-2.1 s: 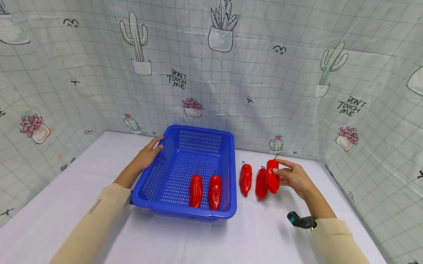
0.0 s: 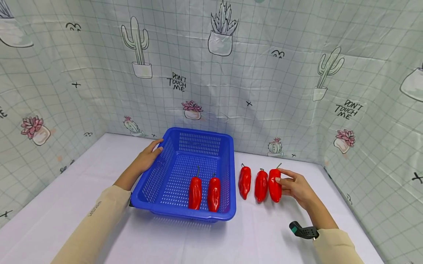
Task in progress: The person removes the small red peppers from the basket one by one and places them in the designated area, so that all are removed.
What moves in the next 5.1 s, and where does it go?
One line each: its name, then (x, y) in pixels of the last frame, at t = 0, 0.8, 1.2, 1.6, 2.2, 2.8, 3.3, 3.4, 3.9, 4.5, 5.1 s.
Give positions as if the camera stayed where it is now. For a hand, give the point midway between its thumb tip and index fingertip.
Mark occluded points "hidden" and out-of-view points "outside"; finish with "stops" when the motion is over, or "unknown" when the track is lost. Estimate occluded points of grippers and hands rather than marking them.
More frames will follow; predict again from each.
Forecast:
small red pepper: (275, 186) (275, 188) (275, 188) (276, 189) (276, 191) (276, 191) (275, 192) stops
right hand: (277, 172) (278, 175) (278, 175) (278, 177) (278, 178) (278, 179) (278, 179) stops

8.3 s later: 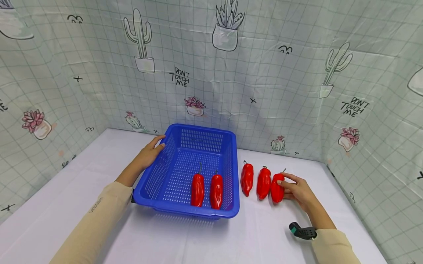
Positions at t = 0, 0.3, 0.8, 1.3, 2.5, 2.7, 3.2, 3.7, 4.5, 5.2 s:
right hand: (279, 176) (280, 177) (279, 178) (283, 178) (294, 173) (294, 171) (293, 165) (291, 164) (287, 159) (285, 158)

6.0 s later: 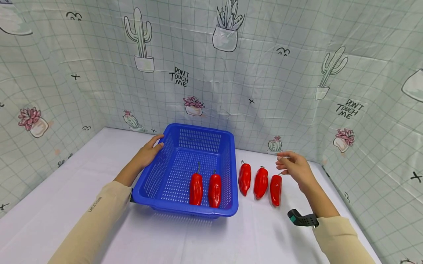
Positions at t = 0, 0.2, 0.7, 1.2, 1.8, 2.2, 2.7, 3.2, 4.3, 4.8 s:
right hand: (278, 155) (277, 154) (274, 153) (268, 151) (262, 149) (258, 147) (254, 145) (249, 144) (235, 143) (226, 143)

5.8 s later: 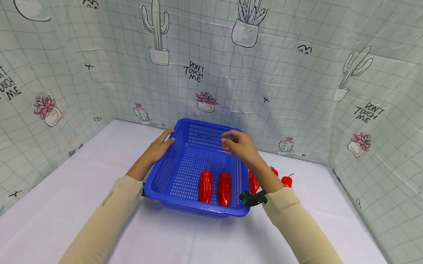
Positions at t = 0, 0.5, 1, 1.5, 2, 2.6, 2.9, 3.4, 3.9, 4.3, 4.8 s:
small red pepper: (206, 187) (206, 187) (206, 187) (206, 187) (206, 187) (206, 187) (205, 187) (203, 188) (203, 188) (205, 175) (206, 168)
right hand: (223, 138) (217, 137) (211, 136) (206, 141) (201, 154) (203, 161) (204, 167) (201, 179) (199, 180) (201, 164) (203, 154)

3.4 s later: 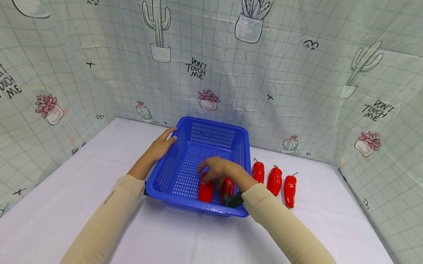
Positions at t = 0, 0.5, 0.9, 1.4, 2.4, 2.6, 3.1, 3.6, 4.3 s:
small red pepper: (206, 188) (206, 187) (207, 175) (209, 167) (221, 150) (223, 149) (231, 146) (239, 145) (247, 146)
right hand: (203, 178) (201, 179) (203, 163) (205, 153) (221, 137) (223, 135) (230, 133) (238, 132) (247, 132)

